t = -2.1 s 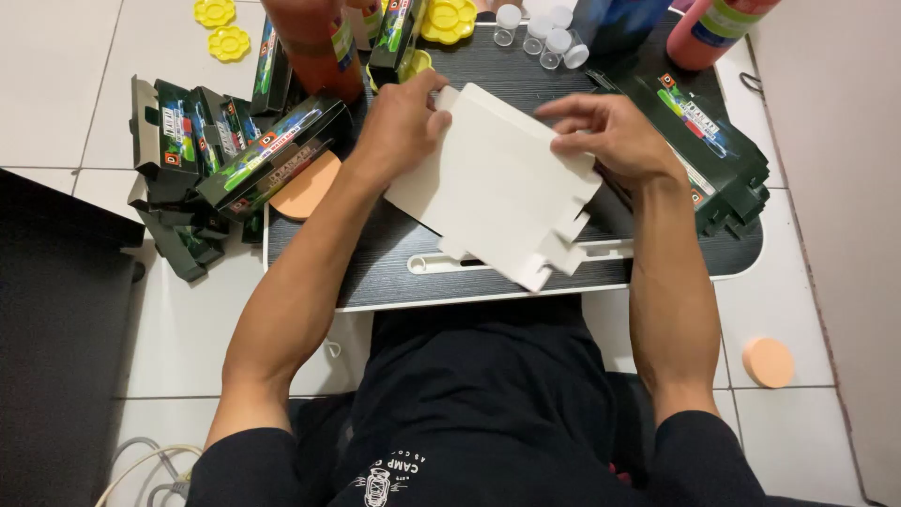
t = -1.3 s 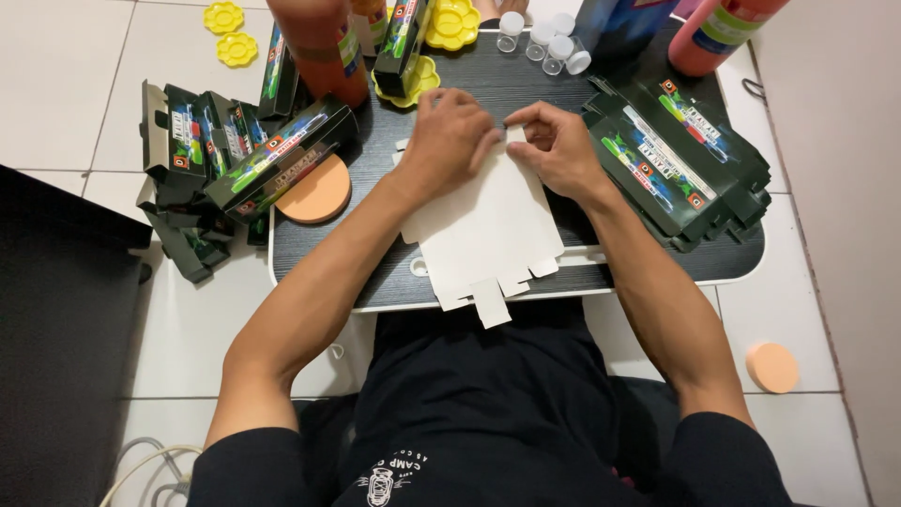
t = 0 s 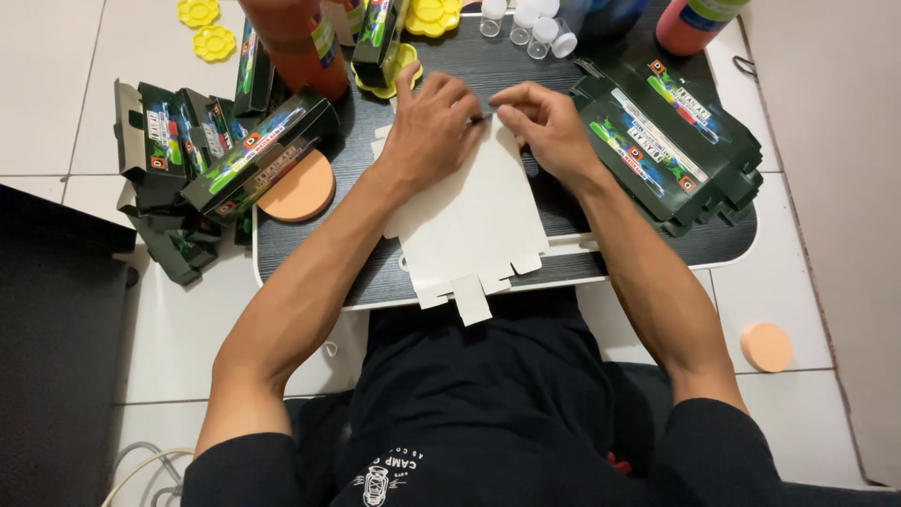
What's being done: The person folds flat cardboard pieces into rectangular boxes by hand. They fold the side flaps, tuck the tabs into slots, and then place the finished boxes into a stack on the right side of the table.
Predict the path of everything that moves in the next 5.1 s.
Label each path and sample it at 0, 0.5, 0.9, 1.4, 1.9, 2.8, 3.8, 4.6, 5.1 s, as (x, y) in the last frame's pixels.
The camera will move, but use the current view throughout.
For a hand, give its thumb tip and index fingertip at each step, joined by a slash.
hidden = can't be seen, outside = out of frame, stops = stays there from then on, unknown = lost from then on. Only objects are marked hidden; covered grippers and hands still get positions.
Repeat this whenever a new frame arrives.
white and dark green cardboard box: (462, 207) (462, 195) (465, 199) (465, 197) (470, 209) (486, 194) (478, 219) (489, 196) (486, 199)
left hand: (484, 122)/(476, 115) (488, 107)/(469, 93) (488, 115)/(473, 118) (490, 107)/(471, 104) (484, 109)/(475, 107) (480, 136)/(464, 126) (470, 143)/(466, 150) (489, 143)/(463, 123) (476, 110)/(460, 101)
right hand: (497, 111)/(492, 104) (490, 129)/(502, 110) (485, 131)/(502, 117) (489, 128)/(506, 116) (490, 120)/(486, 110) (504, 107)/(515, 111) (482, 146)/(492, 129) (502, 109)/(508, 96) (488, 130)/(504, 110)

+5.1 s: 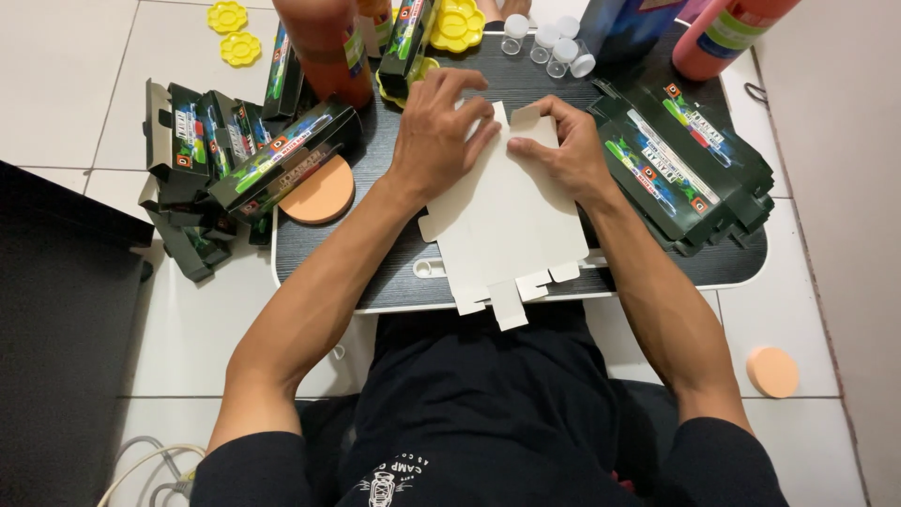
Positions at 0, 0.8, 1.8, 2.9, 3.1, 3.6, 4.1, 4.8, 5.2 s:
white and dark green cardboard box: (503, 210) (499, 216) (499, 212) (513, 187) (514, 187) (514, 197) (513, 205) (514, 209) (518, 195)
left hand: (497, 124)/(483, 115) (500, 142)/(489, 146) (495, 136)/(500, 119) (479, 118)/(466, 57) (476, 115)/(474, 66) (478, 115)/(488, 101) (485, 138)/(479, 115) (480, 143)/(473, 124) (487, 164)/(498, 113)
right hand: (507, 144)/(524, 125) (502, 149)/(516, 128) (503, 143)/(522, 137) (546, 131)/(562, 105) (531, 125)/(545, 90) (537, 118)/(547, 110) (525, 127)/(537, 117) (522, 130)/(534, 123) (535, 120)/(548, 114)

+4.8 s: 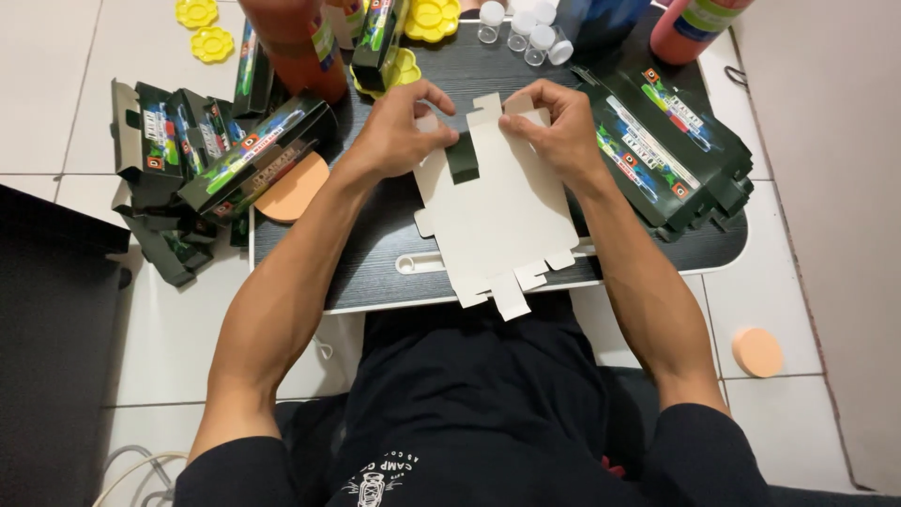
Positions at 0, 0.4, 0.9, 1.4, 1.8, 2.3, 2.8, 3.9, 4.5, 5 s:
left hand: (457, 135)/(449, 116) (465, 156)/(473, 104) (474, 117)/(455, 106) (467, 120)/(448, 131) (465, 127)/(453, 134) (465, 134)/(444, 137) (455, 119)/(425, 58) (457, 95)/(449, 82) (468, 116)/(450, 106) (467, 115)/(454, 119)

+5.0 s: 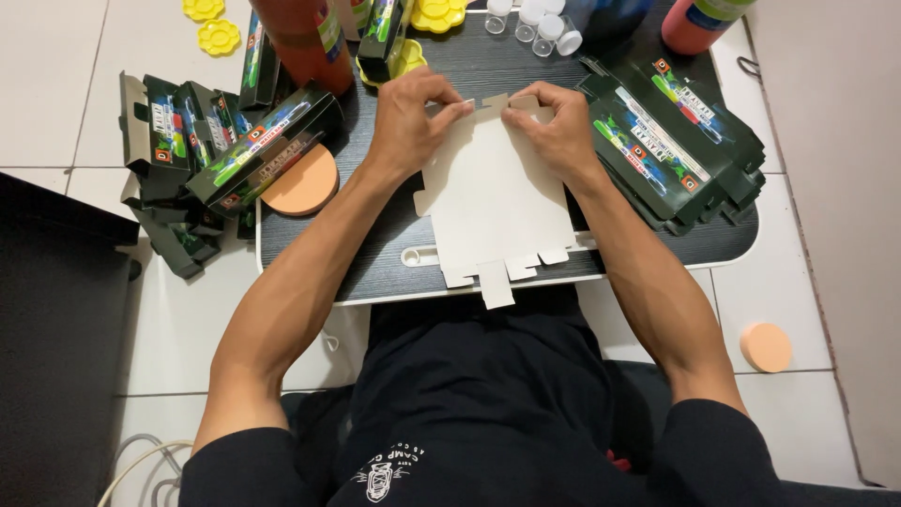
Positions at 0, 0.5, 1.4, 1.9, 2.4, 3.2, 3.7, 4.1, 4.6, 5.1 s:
white and dark green cardboard box: (496, 192) (491, 181) (499, 186) (496, 183) (502, 189) (512, 185) (502, 183) (496, 182) (490, 179) (477, 153)
left hand: (474, 106)/(460, 109) (467, 103)/(445, 53) (464, 107)/(471, 87) (461, 105)/(460, 103) (464, 118)/(456, 109) (478, 115)/(469, 108) (476, 101)/(466, 117) (472, 100)/(469, 103) (465, 86)/(453, 86) (429, 61)/(422, 36)
right hand: (504, 113)/(511, 112) (512, 104)/(518, 104) (519, 91)/(514, 71) (496, 109)/(519, 62) (500, 103)/(511, 91) (512, 93)/(525, 82) (507, 95)/(517, 88) (505, 95)/(516, 89) (507, 94)/(517, 88) (515, 90)/(547, 53)

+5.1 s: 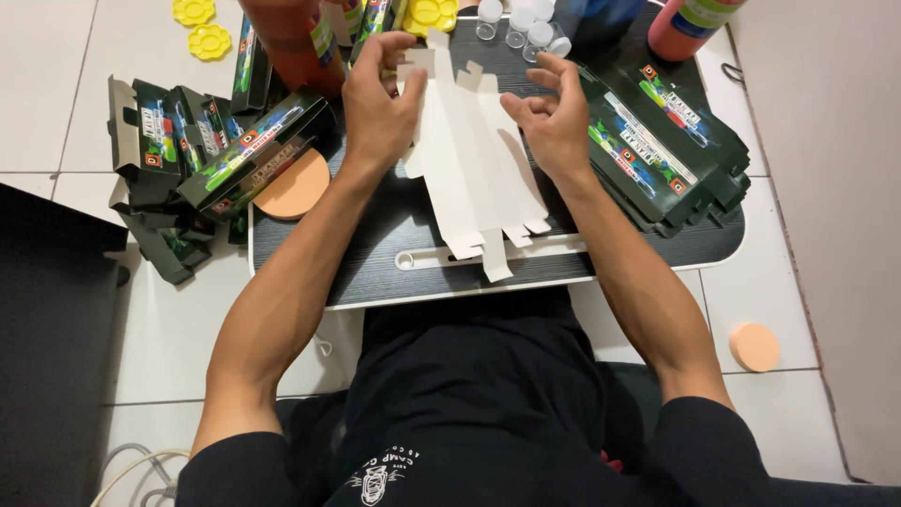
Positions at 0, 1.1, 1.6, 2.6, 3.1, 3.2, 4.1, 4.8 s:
white and dark green cardboard box: (469, 158) (481, 162) (489, 163) (492, 174) (512, 179) (514, 178) (491, 144) (447, 44)
left hand: (421, 67)/(414, 43) (474, 97)/(452, 58) (459, 89)/(458, 60) (469, 88)/(452, 47) (487, 105)/(485, 91) (481, 115)/(483, 97) (444, 72)/(438, 77) (453, 80)/(425, 65)
right hand: (506, 95)/(536, 60) (482, 96)/(482, 74) (493, 76)/(500, 72) (489, 83)/(488, 82) (507, 67)/(511, 70) (509, 65)/(514, 69) (463, 151)/(477, 57) (502, 101)/(529, 63)

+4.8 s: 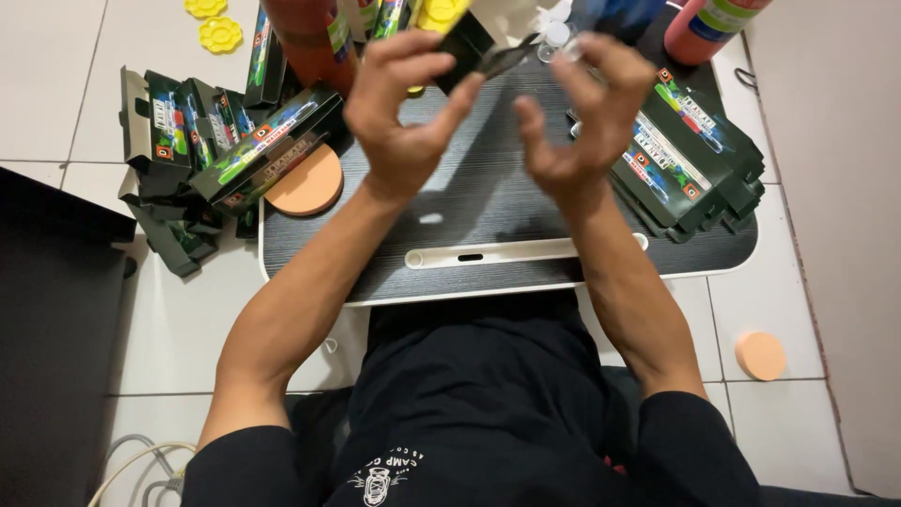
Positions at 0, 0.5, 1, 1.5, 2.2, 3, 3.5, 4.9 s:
white and dark green cardboard box: (472, 39) (500, 46) (515, 47) (505, 64) (483, 101) (503, 129) (524, 161) (532, 119)
left hand: (475, 76)/(448, 61) (496, 103)/(482, 77) (504, 106)/(497, 91) (466, 95)/(467, 34) (502, 99)/(438, 19) (518, 137)/(497, 33) (495, 91)/(500, 66) (489, 77)/(489, 45)
right hand: (526, 99)/(555, 61) (498, 88)/(502, 90) (497, 95)/(502, 97) (488, 120)/(481, 111) (522, 67)/(541, 28) (534, 70)/(530, 44) (519, 85)/(519, 79) (576, 82)/(553, 69)

